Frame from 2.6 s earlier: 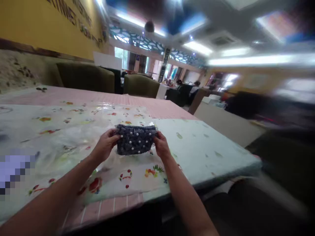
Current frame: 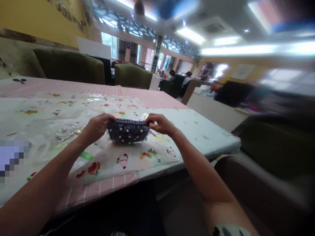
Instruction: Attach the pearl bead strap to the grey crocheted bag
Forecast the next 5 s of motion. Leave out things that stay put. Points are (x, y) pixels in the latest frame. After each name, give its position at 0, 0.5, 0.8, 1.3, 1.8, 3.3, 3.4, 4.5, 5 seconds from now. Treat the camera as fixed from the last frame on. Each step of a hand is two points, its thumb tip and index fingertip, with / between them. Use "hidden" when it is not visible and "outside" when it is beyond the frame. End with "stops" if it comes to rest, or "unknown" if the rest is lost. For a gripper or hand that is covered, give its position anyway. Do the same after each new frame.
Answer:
grey crocheted bag with pearls: (128, 130) (131, 132) (128, 133) (128, 124) (123, 121) (118, 116) (118, 117) (136, 136) (136, 138)
left hand: (109, 122)/(116, 121) (110, 126)/(118, 125) (110, 120)/(114, 119) (101, 112)/(108, 117) (110, 124)/(111, 111) (104, 120)/(104, 108) (104, 120)/(105, 108) (123, 133)/(122, 126) (126, 130)/(129, 125)
right hand: (152, 124)/(146, 126) (155, 125)/(157, 127) (151, 121)/(152, 123) (145, 110)/(147, 111) (149, 107)/(149, 106) (178, 131)/(182, 138) (168, 135)/(171, 138) (151, 137)/(154, 141) (160, 135)/(158, 148)

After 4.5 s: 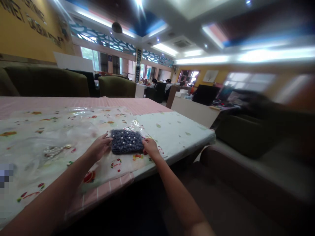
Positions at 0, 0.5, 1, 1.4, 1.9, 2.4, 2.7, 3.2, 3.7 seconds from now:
left hand: (114, 139)/(113, 134) (117, 136)/(119, 131) (117, 152)/(121, 154) (95, 148)/(99, 144) (110, 159)/(117, 158) (119, 169)/(122, 172) (118, 170)/(123, 172) (116, 173)/(124, 175) (54, 143)/(56, 140)
right hand: (140, 140)/(144, 143) (146, 135)/(147, 147) (122, 163)/(113, 153) (93, 186)/(90, 162) (169, 137)/(167, 141) (161, 135)/(159, 136) (152, 128)/(149, 128) (134, 122)/(135, 125) (81, 153)/(92, 138)

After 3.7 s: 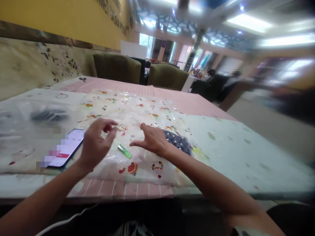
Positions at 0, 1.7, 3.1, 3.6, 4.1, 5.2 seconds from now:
green lighter: (125, 151) (161, 139) (167, 80) (124, 75) (127, 127) hidden
clear plastic bag with pearl strands: (114, 129) (126, 128) (123, 103) (96, 99) (72, 96) (72, 96)
small gold clasp: (120, 128) hidden hidden hidden hidden (130, 133)
left hand: (116, 129)/(117, 126) (121, 126)/(120, 126) (91, 78)/(84, 80) unknown
right hand: (131, 142)/(141, 130) (161, 147)/(160, 146) (157, 72)/(153, 76) (116, 77)/(115, 80) (126, 129)/(127, 129) (132, 132)/(133, 134)

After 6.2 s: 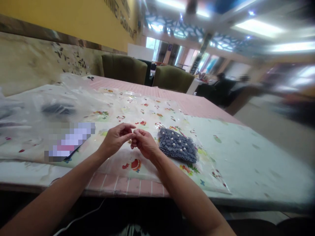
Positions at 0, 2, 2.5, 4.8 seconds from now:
left hand: (135, 133)/(134, 129) (161, 128)/(159, 129) (171, 132)/(169, 132) unknown
right hand: (134, 130)/(135, 137) (215, 124)/(210, 125) (217, 123)/(212, 124) (208, 127)/(204, 127)

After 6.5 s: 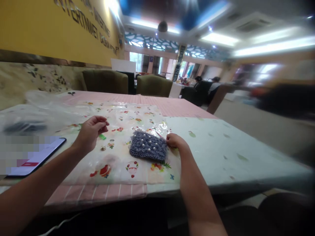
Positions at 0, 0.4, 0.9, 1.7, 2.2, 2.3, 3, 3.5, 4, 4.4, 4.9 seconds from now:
grey crocheted bag with pearls: (149, 146) (149, 146) (149, 146) (149, 146) (149, 146) (149, 146) (149, 146) (148, 148) (138, 135) (134, 132) (131, 129)
pearl bead strap: (158, 128) (158, 128) (158, 128) (158, 128) (158, 128) (158, 128) (158, 128) (148, 129) (147, 115) (142, 106) (141, 111)
pink crochet hook: (166, 139) (160, 136) (152, 118) (81, 135) stops
left hand: (107, 123)/(105, 120) (89, 128)/(89, 127) (94, 132)/(98, 131) (91, 130)/(95, 128) (97, 132)/(101, 131) (98, 132)/(102, 130) (132, 140)/(130, 138) (136, 142)/(133, 136) (126, 136)/(128, 130) (120, 131)/(123, 125) (119, 127)/(121, 123)
right hand: (167, 144)/(167, 144) (163, 140)/(164, 142) (148, 123)/(148, 126) (114, 122)/(120, 127) (157, 127)/(160, 134) (156, 128)/(159, 134) (152, 131)/(152, 137) (148, 134)/(149, 132) (150, 111)/(150, 105) (144, 103)/(147, 103) (139, 113)/(141, 115)

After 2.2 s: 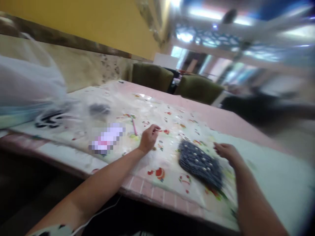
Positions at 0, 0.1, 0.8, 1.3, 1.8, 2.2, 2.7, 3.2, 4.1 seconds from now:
grey crocheted bag with pearls: (200, 165) (200, 165) (200, 165) (198, 163) (193, 145) (190, 141) (187, 138) (186, 140) (182, 148)
pearl bead strap: (209, 143) (209, 143) (209, 143) (198, 139) (209, 127) (209, 116) (207, 122) (203, 130) hidden
left hand: (157, 131)/(160, 131) (158, 132)/(161, 131) (191, 151)/(182, 146) (194, 155)/(185, 145) (186, 145)/(186, 138) (183, 139)/(184, 133) (183, 135)/(180, 129) (183, 137)/(180, 130) (180, 145)/(181, 140)
right hand: (212, 143)/(213, 151) (210, 143)/(211, 151) (205, 146)/(202, 152) (198, 146)/(201, 146) (223, 127)/(223, 120) (220, 117)/(225, 118) (213, 126)/(212, 129) (210, 135)/(214, 138) (202, 141)/(201, 142)

